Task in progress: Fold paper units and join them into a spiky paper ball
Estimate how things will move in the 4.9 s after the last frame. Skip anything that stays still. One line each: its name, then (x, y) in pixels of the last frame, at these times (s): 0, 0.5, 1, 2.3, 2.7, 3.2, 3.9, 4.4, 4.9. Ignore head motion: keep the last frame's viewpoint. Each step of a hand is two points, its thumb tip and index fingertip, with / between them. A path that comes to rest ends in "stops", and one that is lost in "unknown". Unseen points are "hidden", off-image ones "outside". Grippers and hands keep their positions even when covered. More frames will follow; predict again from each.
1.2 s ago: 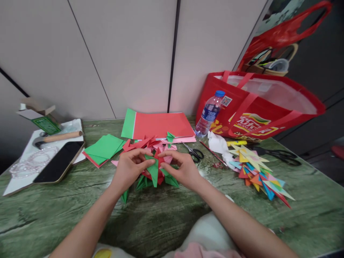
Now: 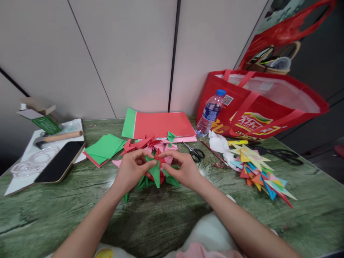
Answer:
left hand: (160, 163)/(154, 159) (159, 162)/(157, 159) (157, 163)/(155, 159) (155, 164)/(152, 163) (157, 160)/(152, 157) (158, 161)/(158, 159) (156, 162)/(156, 167) (158, 164)/(159, 169) (160, 160)/(154, 167)
right hand: (163, 165)/(158, 158) (162, 166)/(161, 158) (162, 164)/(161, 158) (164, 163)/(163, 158) (163, 165)/(161, 158) (162, 167)/(162, 158) (162, 167)/(160, 165) stops

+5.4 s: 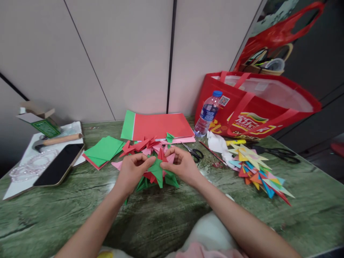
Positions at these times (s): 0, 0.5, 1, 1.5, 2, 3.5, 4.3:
pink folded paper unit: (118, 166) (118, 166) (118, 166) (118, 166) (118, 166) (121, 166) (125, 154)
left hand: (156, 158)/(150, 167) (158, 157)/(151, 167) (161, 163)/(158, 164) (161, 168)/(157, 170) (161, 169)/(158, 165) (123, 169)/(122, 160) (121, 159)/(120, 149)
right hand: (161, 166)/(166, 158) (160, 168)/(162, 162) (160, 166)/(163, 160) (158, 174)/(162, 165) (159, 169)/(161, 162) stops

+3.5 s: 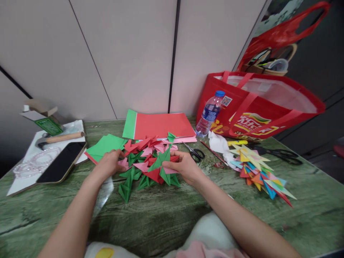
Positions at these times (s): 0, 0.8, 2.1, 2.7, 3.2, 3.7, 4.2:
pink folded paper unit: (123, 164) (128, 152) (139, 146) (149, 157) (148, 158) (152, 158) (154, 160)
left hand: (124, 168)/(124, 158) (123, 157)/(122, 148) (146, 149)/(142, 139) (152, 160)/(148, 158) (152, 160)/(146, 159) (155, 160)/(149, 158) (159, 160)/(150, 160)
right hand: (162, 165)/(164, 159) (162, 166)/(163, 160) (161, 165)/(164, 155) (164, 161)/(169, 150) (163, 162)/(167, 151) stops

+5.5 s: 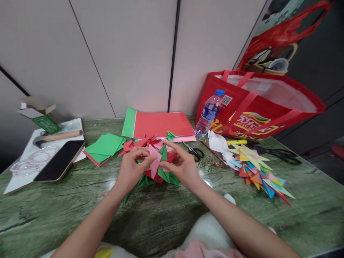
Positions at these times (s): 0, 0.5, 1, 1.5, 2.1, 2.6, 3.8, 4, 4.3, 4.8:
partly assembled spiky paper ball: (164, 162) (164, 161) (164, 161) (163, 167) stops
pink folded paper unit: (154, 161) (155, 161) (155, 161) (153, 171) (153, 177) stops
left hand: (156, 156)/(151, 162) (157, 155)/(151, 163) (158, 156)/(153, 162) (155, 162)/(156, 163) (151, 165)/(150, 168) (153, 168)/(152, 166) (154, 166)/(153, 167) (152, 167)/(152, 164) (152, 167)/(149, 166) (155, 161)/(151, 163)
right hand: (159, 164)/(163, 142) (159, 164)/(163, 142) (159, 164)/(164, 142) (158, 171)/(157, 151) (158, 174)/(156, 152) (158, 174)/(157, 153) (160, 172)/(157, 152) (160, 173)/(157, 151) (160, 173)/(157, 152) (158, 175)/(155, 154)

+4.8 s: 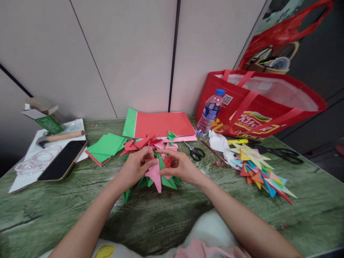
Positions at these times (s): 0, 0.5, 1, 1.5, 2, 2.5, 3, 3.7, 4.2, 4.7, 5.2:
pink folded paper unit: (154, 174) (155, 173) (156, 169) (155, 172) (153, 170) (155, 169) (155, 166) (160, 161) (158, 164) (160, 158) (160, 158)
left hand: (156, 161)/(152, 162) (154, 164)/(158, 164) (156, 160)/(158, 164) (156, 163)/(155, 167) (159, 158)/(153, 161) (159, 158)/(154, 158) (164, 162)/(161, 165) (165, 169)/(166, 161) (159, 170)/(160, 160) (132, 145)/(132, 144) (134, 150)/(135, 146)
right hand: (159, 174)/(156, 153) (159, 173)/(157, 153) (162, 166)/(157, 150) (159, 170)/(155, 152) (158, 170)/(156, 151) (160, 169)/(157, 149) (160, 168)/(161, 161) (162, 165)/(160, 160) (159, 169)/(158, 162) (161, 166)/(162, 159) (161, 166)/(162, 158)

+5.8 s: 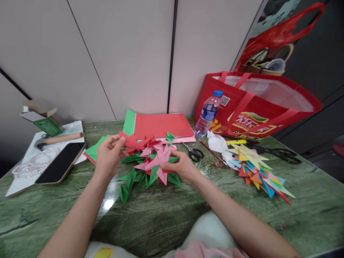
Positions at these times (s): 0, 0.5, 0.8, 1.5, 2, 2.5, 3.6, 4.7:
partly assembled spiky paper ball: (160, 166) (159, 175) (159, 175) (161, 167) stops
pink folded paper unit: (159, 159) (157, 169) (157, 169) (160, 161) (160, 159) (160, 159) (162, 159) (162, 159)
red folded paper unit: (129, 141) (150, 156) (150, 156) (148, 161) (147, 158) (147, 159) (151, 161) (154, 161)
left hand: (127, 138)/(125, 139) (150, 159)/(150, 159) (152, 159)/(149, 152) (152, 158)/(149, 157) (150, 159)/(146, 157) (151, 159)/(145, 157) (155, 161)/(147, 160) (159, 160)/(154, 158)
right hand: (160, 167)/(160, 159) (159, 178)/(154, 159) (160, 179)/(155, 161) (160, 168)/(159, 160) stops

